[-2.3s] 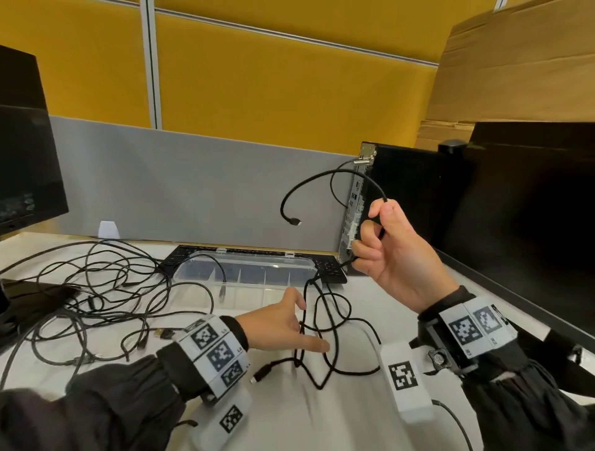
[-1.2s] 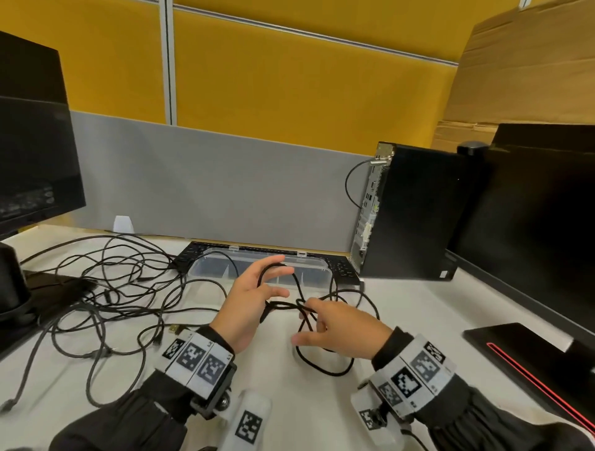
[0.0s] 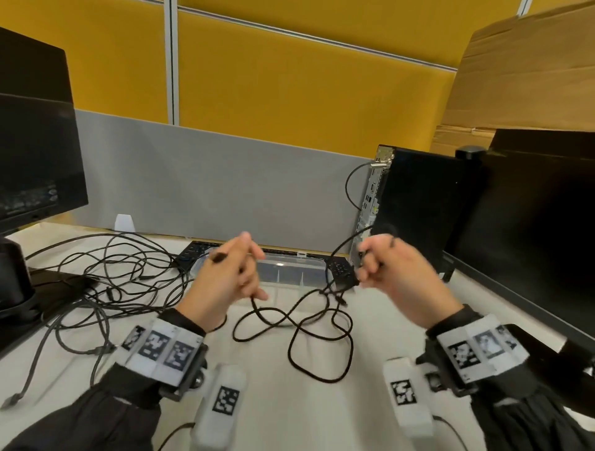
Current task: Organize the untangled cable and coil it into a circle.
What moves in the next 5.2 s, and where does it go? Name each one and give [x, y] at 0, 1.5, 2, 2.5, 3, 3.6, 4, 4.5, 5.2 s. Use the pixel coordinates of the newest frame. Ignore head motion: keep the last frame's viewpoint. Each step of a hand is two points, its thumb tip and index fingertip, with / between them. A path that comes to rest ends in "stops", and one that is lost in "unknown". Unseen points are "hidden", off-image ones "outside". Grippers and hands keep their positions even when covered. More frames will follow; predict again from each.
black cable: [302, 321] [347, 354] [351, 298] [345, 276] [332, 217] [269, 284] [333, 231] [283, 296] [344, 247]
left hand: [246, 231]/[262, 255] [369, 371]/[340, 358] [331, 321]/[330, 325] [329, 245]/[339, 259] [222, 224]/[230, 237] [200, 192]/[209, 209] [276, 220]/[290, 234] [268, 181]/[272, 176] [213, 207]/[219, 204]
right hand: [371, 238]/[360, 245] [351, 301]/[356, 298] [391, 235]/[390, 237] [323, 320]/[318, 320] [440, 232]/[434, 249] [438, 226]/[451, 191] [318, 239]/[309, 263] [277, 333]/[316, 361] [457, 276]/[479, 252]

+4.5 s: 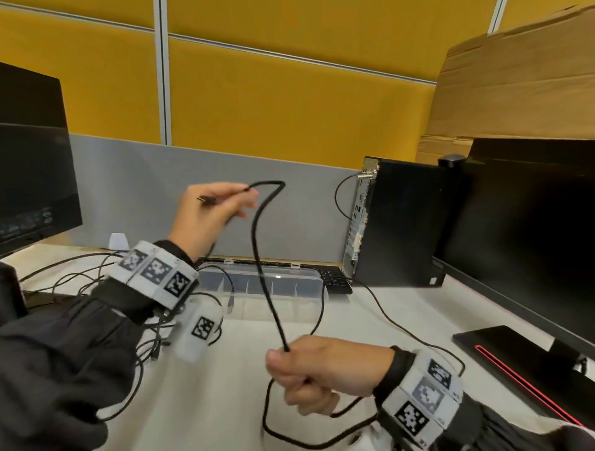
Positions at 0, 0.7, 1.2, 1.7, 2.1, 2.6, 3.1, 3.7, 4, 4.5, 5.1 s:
black cable: [271, 307] [332, 257] [262, 291] [261, 324] [274, 299] [274, 293] [246, 331] [248, 318] [288, 252] [282, 253] [295, 224]
left hand: [255, 197]/[259, 192] [204, 223]/[210, 220] [236, 247]/[262, 250] [236, 304]/[249, 299] [238, 301]/[253, 289] [201, 257]/[208, 264] [216, 267]/[222, 284] [208, 257]/[218, 273] [224, 290]/[234, 300] [200, 285]/[214, 276] [227, 277]/[231, 301]
right hand: [267, 344]/[304, 369] [444, 281]/[464, 256] [281, 292]/[282, 308] [264, 331]/[248, 292] [278, 298]/[280, 322] [291, 297]/[285, 319] [233, 333]/[224, 334] [271, 327]/[265, 339] [297, 253]/[282, 261] [289, 261]/[276, 269] [311, 238]/[290, 237]

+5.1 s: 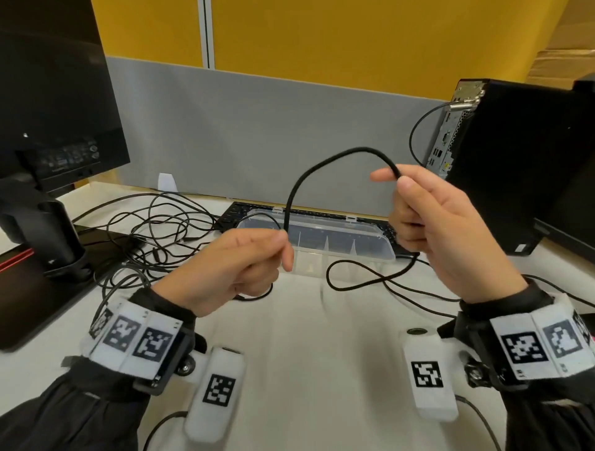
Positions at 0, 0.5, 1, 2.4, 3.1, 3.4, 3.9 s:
black cable: [386, 163] [307, 289] [325, 228] [331, 194] [326, 206] [345, 177] [375, 119]
left hand: [290, 231]/[294, 261] [257, 213]/[280, 218] [293, 257]/[322, 275] [186, 190]/[206, 204] [169, 198]/[188, 204] [144, 201]/[156, 205] [170, 203]/[184, 209]
right hand: [401, 184]/[372, 182] [298, 289]/[285, 302] [328, 222]/[315, 226] [391, 205]/[396, 210] [380, 240]/[387, 239] [462, 209]/[454, 199] outside/[571, 150]

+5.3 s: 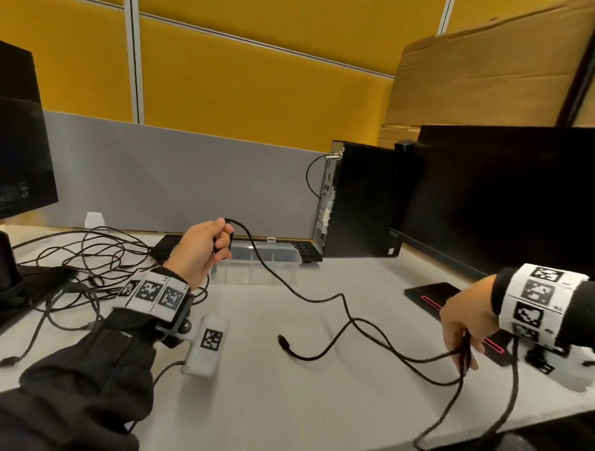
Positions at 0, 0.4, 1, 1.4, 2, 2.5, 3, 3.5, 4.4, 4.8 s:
black cable: [346, 307] [335, 330] [295, 275] [282, 216] [251, 229] [265, 238] [281, 267] [230, 226] [258, 238] [254, 233]
left hand: [221, 218]/[233, 230] [245, 217]/[255, 238] [184, 167]/[201, 181] [210, 169]/[236, 172] [219, 223]/[225, 240] [198, 208]/[193, 228] [171, 207]/[181, 223] [218, 203]/[229, 223] [181, 209]/[165, 233] [118, 199]/[125, 228]
right hand: [475, 346]/[460, 365] [365, 341]/[342, 322] [290, 281]/[295, 298] [283, 223]/[274, 230] [250, 228]/[248, 238] [275, 250]/[284, 264] [275, 250]/[281, 212] [249, 207]/[247, 222] [268, 252]/[275, 262] [298, 243]/[314, 254]

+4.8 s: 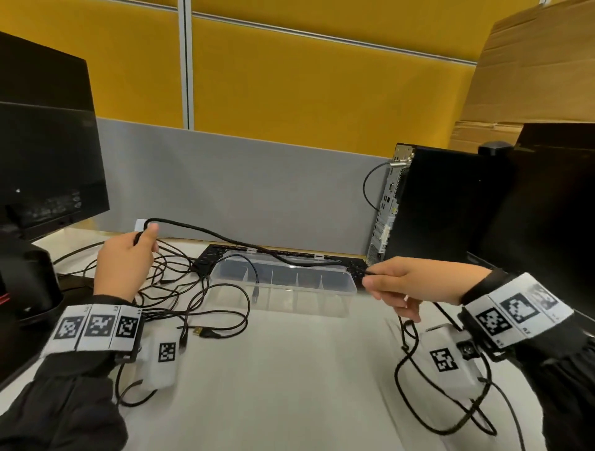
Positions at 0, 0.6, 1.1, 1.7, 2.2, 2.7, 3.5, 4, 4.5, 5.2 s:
black cable: [302, 264] [297, 333] [282, 223] [308, 357] [306, 272] [297, 275] [281, 275] [308, 270] [300, 256] [308, 215]
left hand: [155, 218]/[161, 250] [227, 239]/[224, 271] [260, 258]/[252, 285] [304, 295]/[289, 284] [206, 234]/[187, 255] [254, 255]/[252, 281] [276, 241]/[287, 224] [286, 284]/[257, 269] [231, 241]/[207, 262] [191, 229]/[177, 260]
right hand: [358, 282]/[378, 299] [300, 295]/[289, 250] [321, 214]/[307, 226] [299, 292]/[299, 306] [401, 299]/[409, 313] [316, 293]/[315, 236] [288, 304]/[288, 319] [326, 287]/[333, 296] [382, 301]/[358, 284] [430, 214]/[409, 227]

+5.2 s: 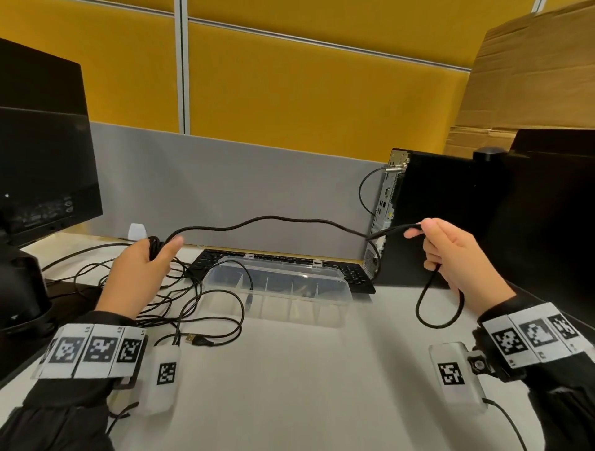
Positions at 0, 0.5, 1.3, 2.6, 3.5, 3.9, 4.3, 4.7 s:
black cable: [302, 220] [288, 236] [267, 244] [233, 234] [282, 243] [277, 281] [285, 262] [285, 262]
clear plastic compartment box: [277, 292] [277, 292] [286, 300] [278, 298] stops
left hand: [183, 234]/[169, 266] [158, 224]/[152, 252] [297, 265]/[281, 242] [181, 226]/[189, 258] [188, 232]/[180, 254] [164, 211]/[151, 245] [321, 281]/[308, 252] [311, 279]/[295, 281]
right hand: [425, 220]/[403, 233] [413, 254]/[424, 255] [342, 217]/[369, 250] [389, 281]/[386, 297] [376, 236]/[382, 260] [421, 248]/[439, 272] [305, 257]/[325, 288] [298, 279]/[331, 306]

